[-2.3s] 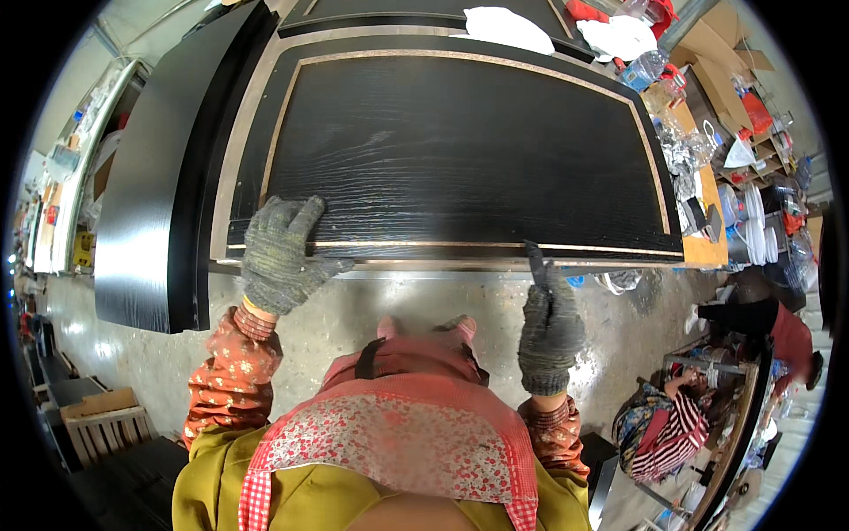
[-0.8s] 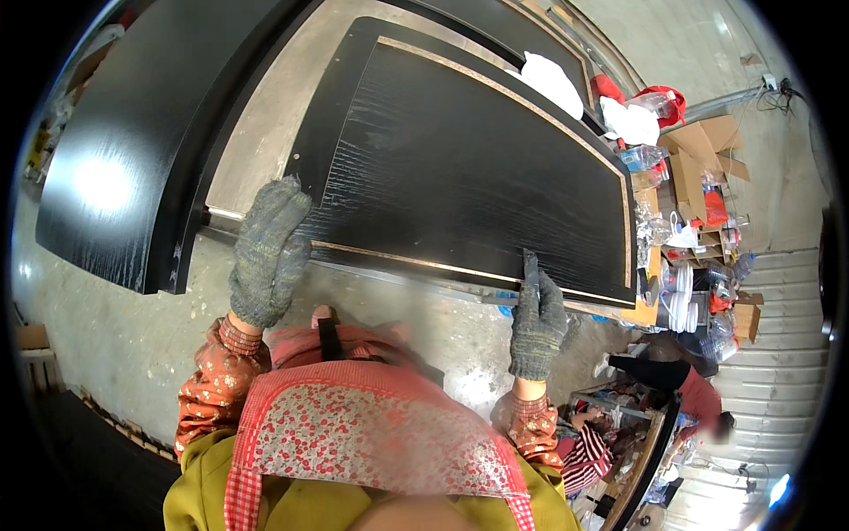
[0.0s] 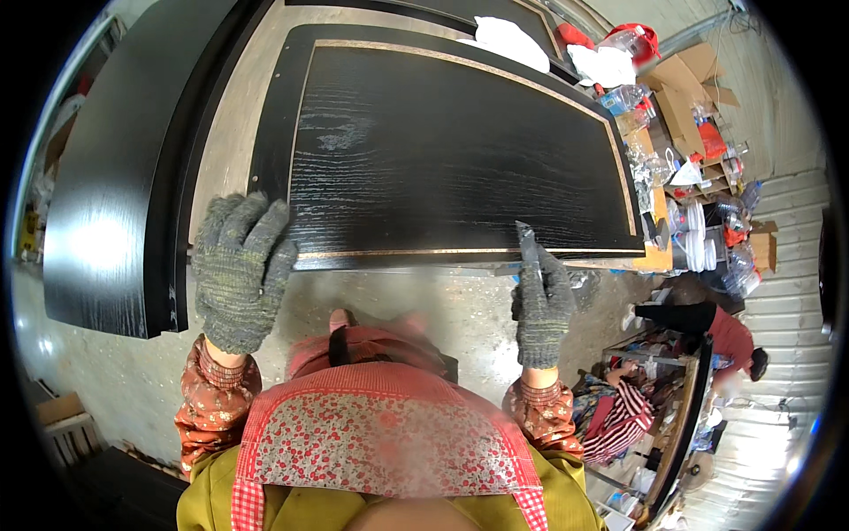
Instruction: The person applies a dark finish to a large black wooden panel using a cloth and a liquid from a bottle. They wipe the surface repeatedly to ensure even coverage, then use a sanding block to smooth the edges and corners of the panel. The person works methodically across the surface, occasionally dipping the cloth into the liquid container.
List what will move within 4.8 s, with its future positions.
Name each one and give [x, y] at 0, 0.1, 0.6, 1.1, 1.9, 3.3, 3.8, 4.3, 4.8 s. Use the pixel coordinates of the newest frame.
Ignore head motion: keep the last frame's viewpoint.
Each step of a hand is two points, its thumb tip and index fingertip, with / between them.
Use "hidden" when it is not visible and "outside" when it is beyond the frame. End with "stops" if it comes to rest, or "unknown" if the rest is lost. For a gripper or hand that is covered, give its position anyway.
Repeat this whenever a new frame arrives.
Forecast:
metal utility knife blade: [527, 240] [530, 244] [528, 257] [576, 273] [572, 274] [385, 227] [255, 226] [287, 200] [296, 202]
left hand: [284, 247]/[280, 205] [315, 248]/[315, 204] [407, 240]/[397, 221] [447, 220]/[423, 208] [436, 290]/[461, 245] [269, 292]/[225, 260] [265, 272]/[248, 244] [269, 272]/[255, 248] [277, 266]/[260, 245]
right hand: [528, 264]/[526, 252] [527, 268]/[529, 254] [527, 272]/[540, 246] [571, 298]/[583, 276] [570, 294]/[581, 275] [412, 246]/[404, 215] [276, 247]/[264, 217] [321, 191]/[324, 212] [314, 194]/[304, 202]

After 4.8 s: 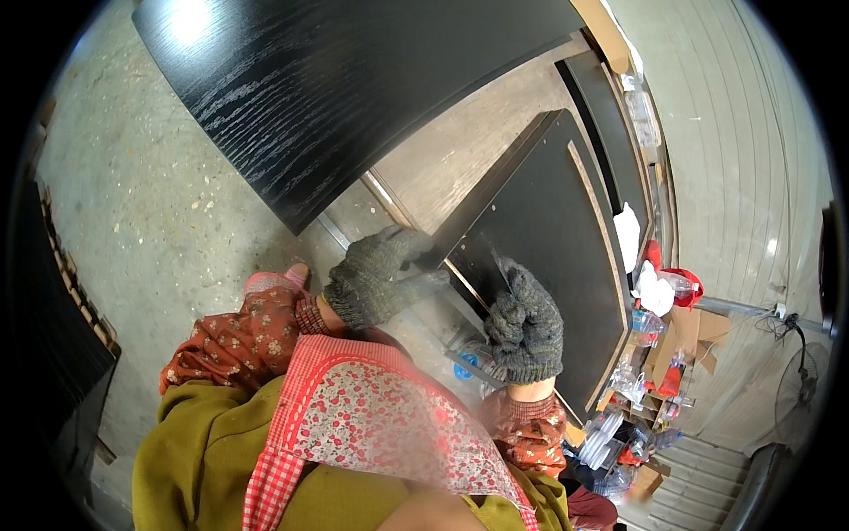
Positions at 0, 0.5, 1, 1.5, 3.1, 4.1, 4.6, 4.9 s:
metal utility knife blade: [500, 263] [472, 254] [468, 243] [490, 233] [466, 235] [478, 260] stops
right hand: [522, 278]/[502, 267] [499, 269]/[491, 262] [489, 262]/[483, 263] [506, 256]/[501, 258] [485, 261]/[490, 229] [500, 285]/[496, 276] [499, 272]/[495, 280] [505, 269]/[500, 279]

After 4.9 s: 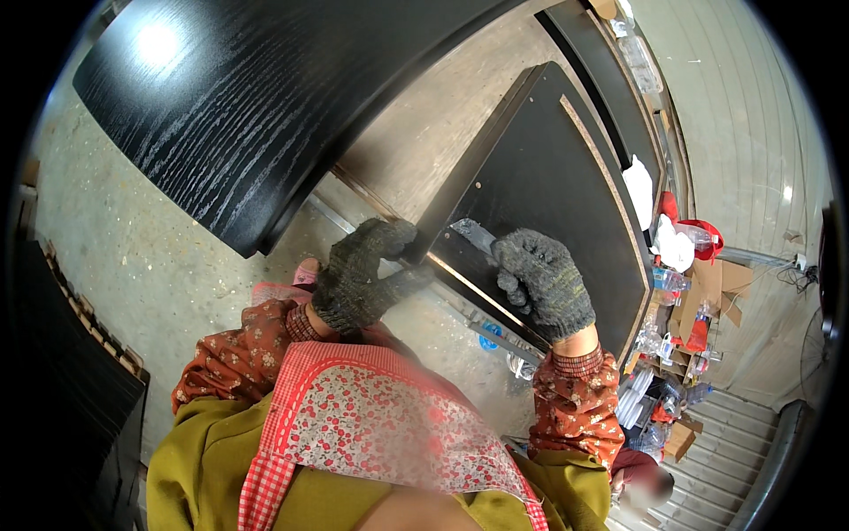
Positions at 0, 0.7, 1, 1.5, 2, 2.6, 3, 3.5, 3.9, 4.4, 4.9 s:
metal utility knife blade: [474, 235] [481, 247] [461, 240] [456, 212] [460, 208] [460, 242] [483, 222] [558, 102] [547, 81] [552, 78] [533, 112]
left hand: [423, 278]/[416, 235] [425, 283]/[417, 237] [423, 280]/[415, 235] [415, 274]/[414, 230] [415, 273]/[413, 231] [411, 277]/[411, 236] [414, 282]/[409, 240] [418, 291]/[412, 242] [400, 269]/[401, 233] [409, 289]/[400, 238] [412, 300]/[401, 238]
right hand: [502, 248]/[500, 259] [499, 277]/[504, 248] [486, 268]/[488, 235] [488, 245]/[485, 211] [487, 241]/[487, 206] [496, 277]/[492, 242] [510, 260]/[512, 226] [568, 130]/[574, 110] [559, 104]/[557, 87] [561, 96]/[564, 84] [546, 137]/[548, 113]

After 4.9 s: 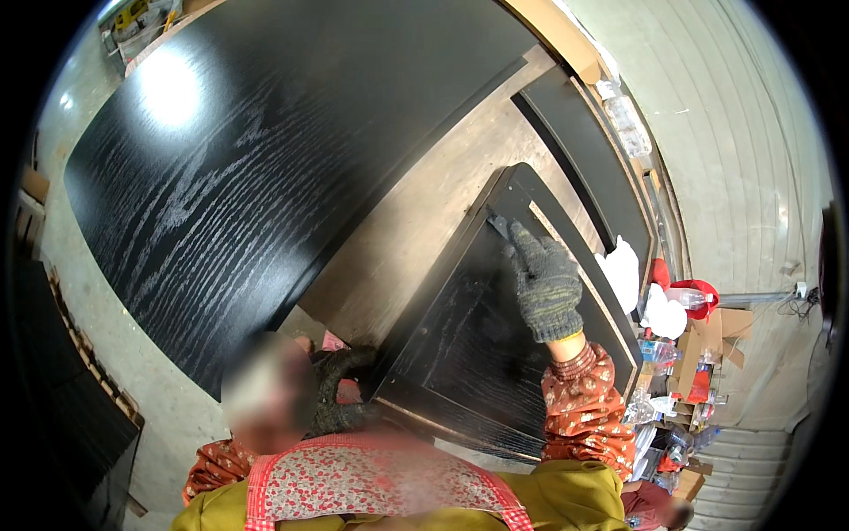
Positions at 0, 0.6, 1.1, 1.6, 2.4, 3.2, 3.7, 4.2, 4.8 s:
metal utility knife blade: [499, 224] [446, 310] [443, 316] [412, 365] [412, 369] [378, 408] [476, 451] [524, 501] [577, 483]
left hand: [374, 417]/[367, 356] [371, 410]/[364, 350] [382, 406]/[374, 347] [380, 400]/[372, 348] [365, 403]/[368, 373] [348, 422]/[355, 400] [392, 452]/[403, 430] [498, 474]/[532, 461] [533, 472]/[562, 447]
right hand: [512, 251]/[515, 223] [470, 340]/[470, 304] [458, 350]/[462, 319] [442, 388]/[441, 357] [438, 404]/[433, 371] [391, 451]/[402, 416] [468, 474]/[490, 456] [509, 515]/[529, 509] [565, 497]/[577, 490]

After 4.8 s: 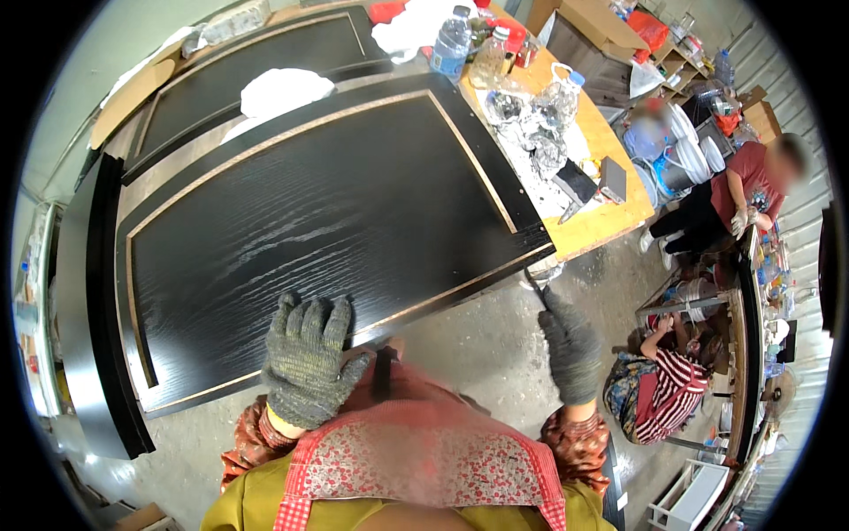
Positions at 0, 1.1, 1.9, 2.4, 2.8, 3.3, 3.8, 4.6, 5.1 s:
black wooden panel with light grooves: [318, 228] [318, 228] [318, 228] [318, 228] [299, 238] [306, 232] [318, 261] stops
metal utility knife blade: [535, 285] [513, 232] [432, 86] [353, 73] [365, 74] [385, 76] [402, 114] [474, 168] hidden
left hand: [365, 357]/[344, 300] [483, 269]/[447, 252] [452, 284]/[422, 266] [384, 352]/[349, 355] [380, 351]/[336, 353] [322, 381]/[284, 366] [271, 431]/[279, 374] [318, 436]/[321, 417] [471, 372]/[467, 367]
right hand: [542, 319]/[547, 294] [542, 224]/[531, 219] [461, 94]/[450, 90] [377, 74]/[371, 76] [383, 72]/[384, 77] [403, 80]/[405, 79] [430, 125]/[421, 120] [498, 177]/[485, 178] [465, 146]/[453, 146]

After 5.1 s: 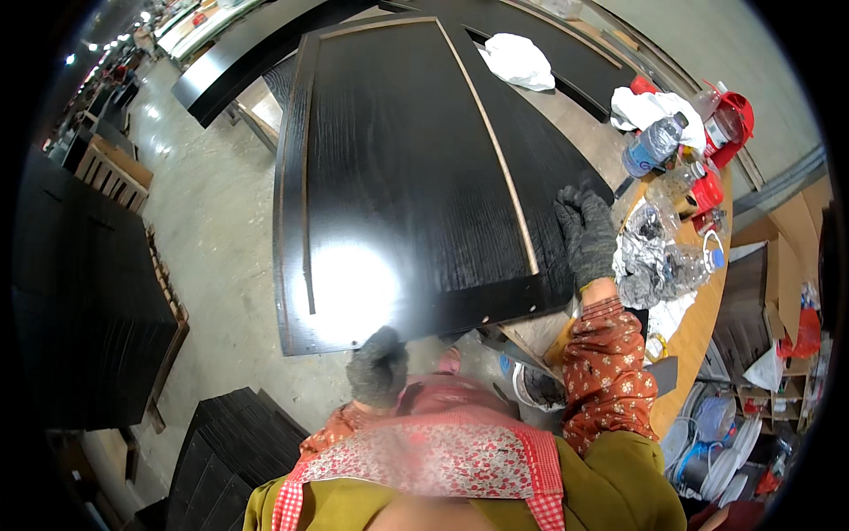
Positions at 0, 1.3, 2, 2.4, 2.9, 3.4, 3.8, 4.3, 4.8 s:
black wooden panel with light grooves: [405, 166] [317, 193] [408, 207] [404, 206] [413, 207] [434, 173] [422, 154] stops
metal utility knife blade: hidden [333, 154] [363, 238] [328, 239] [316, 230] [362, 181] [590, 303] [599, 297] [594, 245]
left hand: [377, 341]/[382, 337] [216, 364]/[218, 348] [186, 281]/[199, 272] [174, 264]/[186, 259] [193, 195]/[201, 192] [266, 155]/[268, 119] [408, 248]/[406, 196] [429, 254]/[423, 197] [471, 256]/[454, 195]
right hand: [577, 203]/[569, 196] [352, 158]/[349, 152] [381, 261]/[387, 256] [349, 262]/[355, 256] [333, 254]/[342, 244] [373, 207]/[382, 202] [584, 333]/[579, 325] [600, 320]/[596, 311] [596, 280]/[591, 261]

